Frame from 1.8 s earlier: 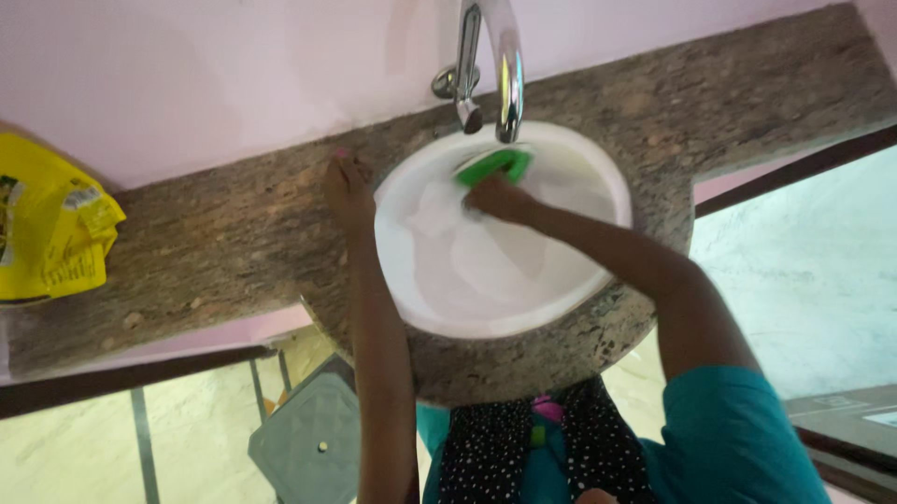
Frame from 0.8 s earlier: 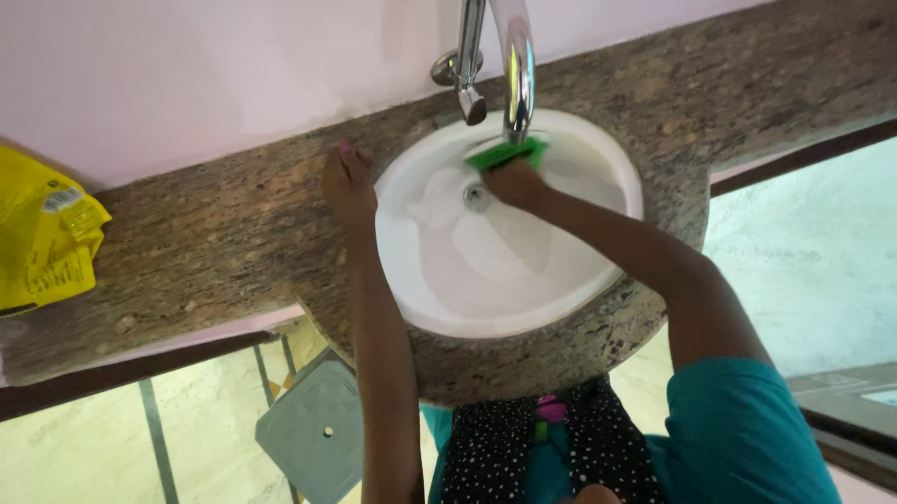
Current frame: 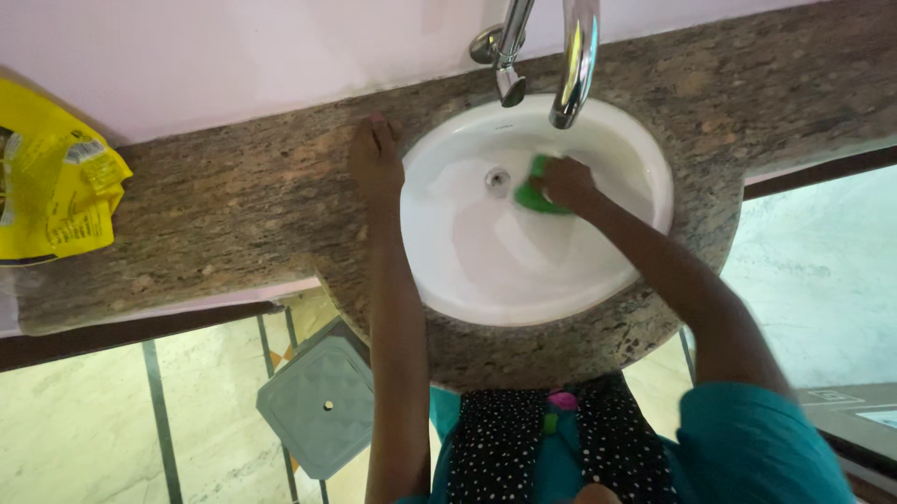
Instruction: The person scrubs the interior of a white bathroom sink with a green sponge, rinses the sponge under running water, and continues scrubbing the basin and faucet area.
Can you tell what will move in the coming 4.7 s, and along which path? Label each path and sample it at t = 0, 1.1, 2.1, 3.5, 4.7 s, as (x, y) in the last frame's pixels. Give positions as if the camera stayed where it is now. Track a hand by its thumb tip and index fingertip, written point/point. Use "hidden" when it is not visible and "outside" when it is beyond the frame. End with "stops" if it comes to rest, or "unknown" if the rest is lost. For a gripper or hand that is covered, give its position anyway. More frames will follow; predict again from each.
green scrub brush: (541, 190) (451, 221) (523, 188) (479, 192) (473, 271)
left hand: (377, 115)/(393, 136) (387, 119)/(398, 134) (387, 119)/(396, 125) (396, 120)/(398, 127) (404, 118)/(402, 119)
right hand: (523, 188)/(542, 182) (451, 214)/(465, 208) (518, 192)/(526, 186) (462, 195)/(485, 181) (476, 273)/(482, 266)

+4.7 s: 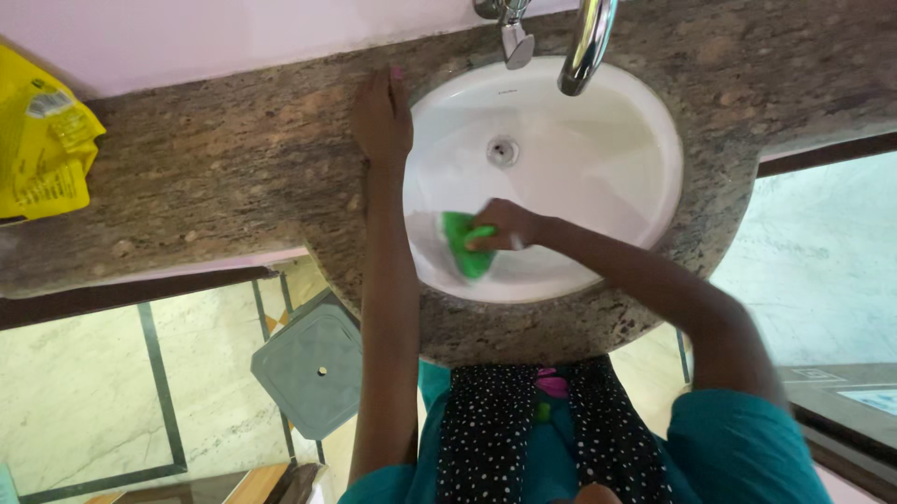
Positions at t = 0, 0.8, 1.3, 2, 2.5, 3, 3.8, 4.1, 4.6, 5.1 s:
green scrub brush: (469, 244) (555, 254) (459, 258) (450, 273) (411, 163) (416, 235) (538, 267) (436, 258) (485, 104) (647, 171)
left hand: (396, 75)/(394, 76) (397, 78)/(397, 89) (392, 79)/(394, 84) (295, 81)/(323, 81) (284, 84)/(312, 78) (285, 85)/(311, 78) (287, 90)/(315, 80) (286, 90)/(313, 82) (281, 85)/(310, 80) (291, 87)/(320, 83)
right hand: (472, 245)/(478, 237) (524, 250)/(558, 239) (438, 244)/(459, 238) (437, 272)/(460, 259) (398, 162)/(428, 160) (409, 251)/(439, 232) (529, 298)/(544, 276) (429, 266)/(450, 249) (478, 104)/(497, 98) (637, 133)/(671, 146)

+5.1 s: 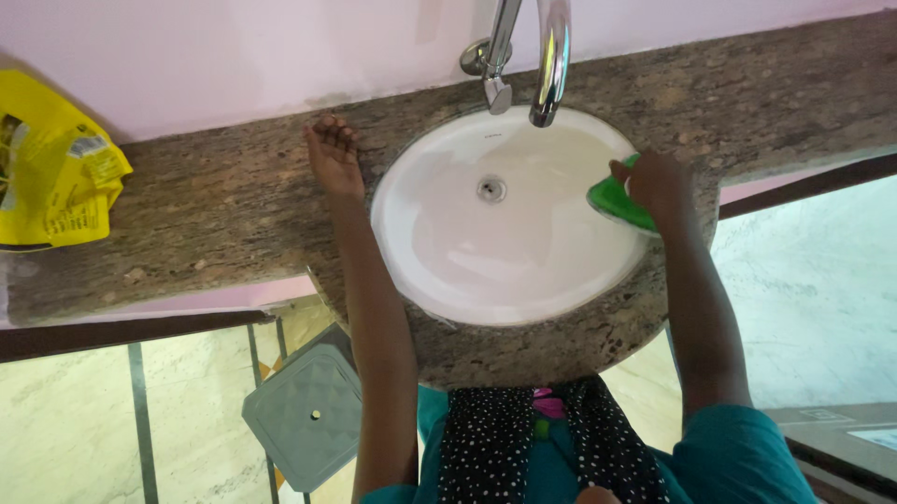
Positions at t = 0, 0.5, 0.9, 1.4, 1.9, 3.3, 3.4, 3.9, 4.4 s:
green scrub brush: (624, 197) (568, 154) (570, 153) (659, 277) (521, 267) (496, 251) (524, 213) (503, 257) (511, 239)
left hand: (304, 128)/(330, 124) (308, 124)/(330, 119) (308, 125)/(334, 122) (314, 125)/(338, 122) (307, 125)/(332, 122) (309, 122)/(336, 123) (319, 123)/(338, 121) (500, 193)/(493, 186) (542, 228)/(538, 198)
right hand: (611, 164)/(643, 176) (558, 129)/(568, 127) (563, 127)/(577, 120) (606, 259)/(630, 254) (509, 255)/(511, 238) (487, 242)/(483, 225) (510, 214)/(509, 200) (517, 214)/(507, 208) (551, 158)/(555, 161)

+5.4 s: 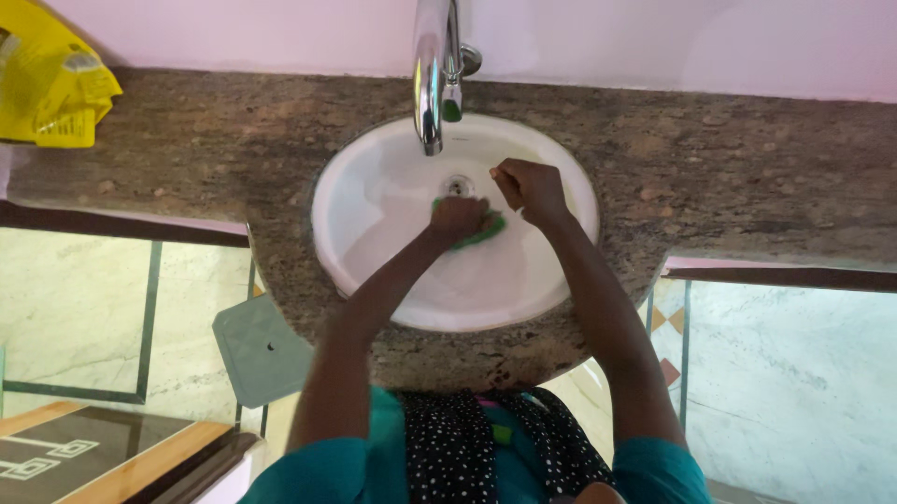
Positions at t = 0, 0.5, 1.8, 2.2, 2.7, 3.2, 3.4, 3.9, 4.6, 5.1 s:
green scrub brush: (471, 224) (433, 196) (429, 206) (427, 218) (459, 185) (463, 277) (467, 268) (483, 193) (405, 222) (436, 190)
left hand: (496, 220)/(477, 216) (462, 201)/(449, 191) (460, 207)/(438, 206) (455, 219)/(436, 212) (490, 180)/(472, 175) (497, 264)/(475, 266) (499, 257)/(475, 258) (510, 194)/(496, 183) (440, 208)/(423, 213) (474, 170)/(461, 172)
right hand: (494, 176)/(501, 178) (510, 164)/(517, 170) (516, 159)/(522, 167) (501, 171)/(509, 178) (502, 165)/(512, 175) (503, 168)/(511, 175) (503, 168)/(509, 174) (508, 165)/(515, 170) (499, 172)/(506, 177) (500, 170)/(508, 175)

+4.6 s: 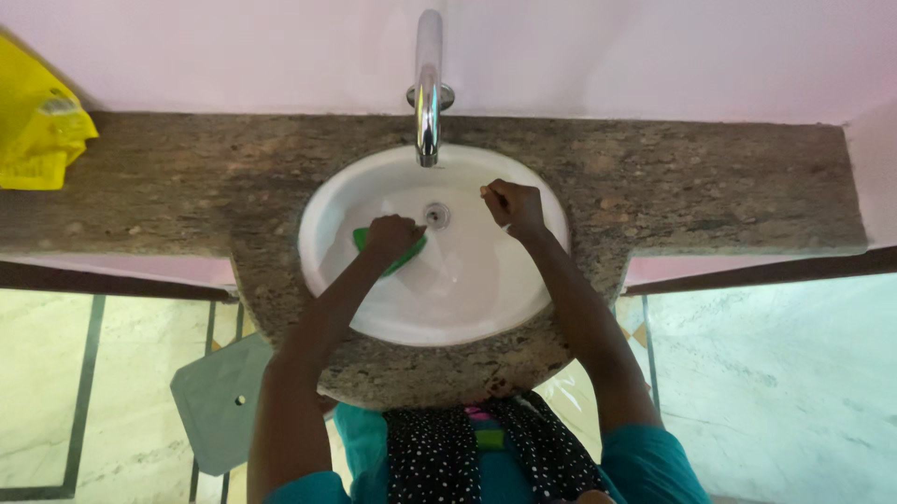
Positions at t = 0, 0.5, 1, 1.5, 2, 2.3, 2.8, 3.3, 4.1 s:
green scrub brush: (390, 248) (415, 217) (409, 227) (465, 279) (435, 225) (388, 243) (489, 258) (402, 240) (473, 245)
left hand: (425, 230)/(408, 236) (451, 196)/(438, 200) (442, 219)/(427, 219) (494, 265)/(473, 263) (459, 219)/(445, 216) (421, 228)/(405, 231) (507, 243)/(490, 242) (432, 222)/(419, 223) (472, 226)/(470, 214)
right hand: (483, 189)/(489, 194) (484, 187)/(490, 192) (486, 183)/(491, 187) (487, 180)/(494, 188) (489, 177)/(493, 184) (485, 177)/(489, 184) (485, 177)/(493, 187) (490, 178)/(495, 186) (497, 175)/(499, 185)

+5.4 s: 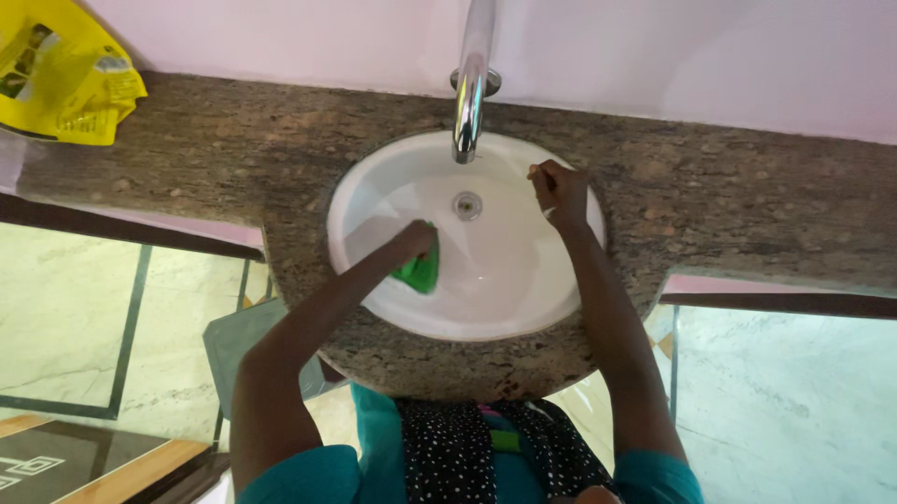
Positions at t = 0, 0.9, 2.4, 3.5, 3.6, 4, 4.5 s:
green scrub brush: (419, 262) (417, 245) (469, 239) (477, 260) (471, 266) stops
left hand: (426, 251)/(435, 234) (435, 224)/(431, 216) (487, 219)/(483, 214) (475, 238)/(461, 225) (454, 235)/(445, 230) (385, 243)/(381, 243) (441, 211)/(436, 198)
right hand: (533, 167)/(534, 176) (536, 163)/(537, 173) (528, 162)/(530, 171) (521, 168)/(521, 183) (519, 171)/(519, 186) (510, 189)/(509, 199) (502, 190)/(499, 196)

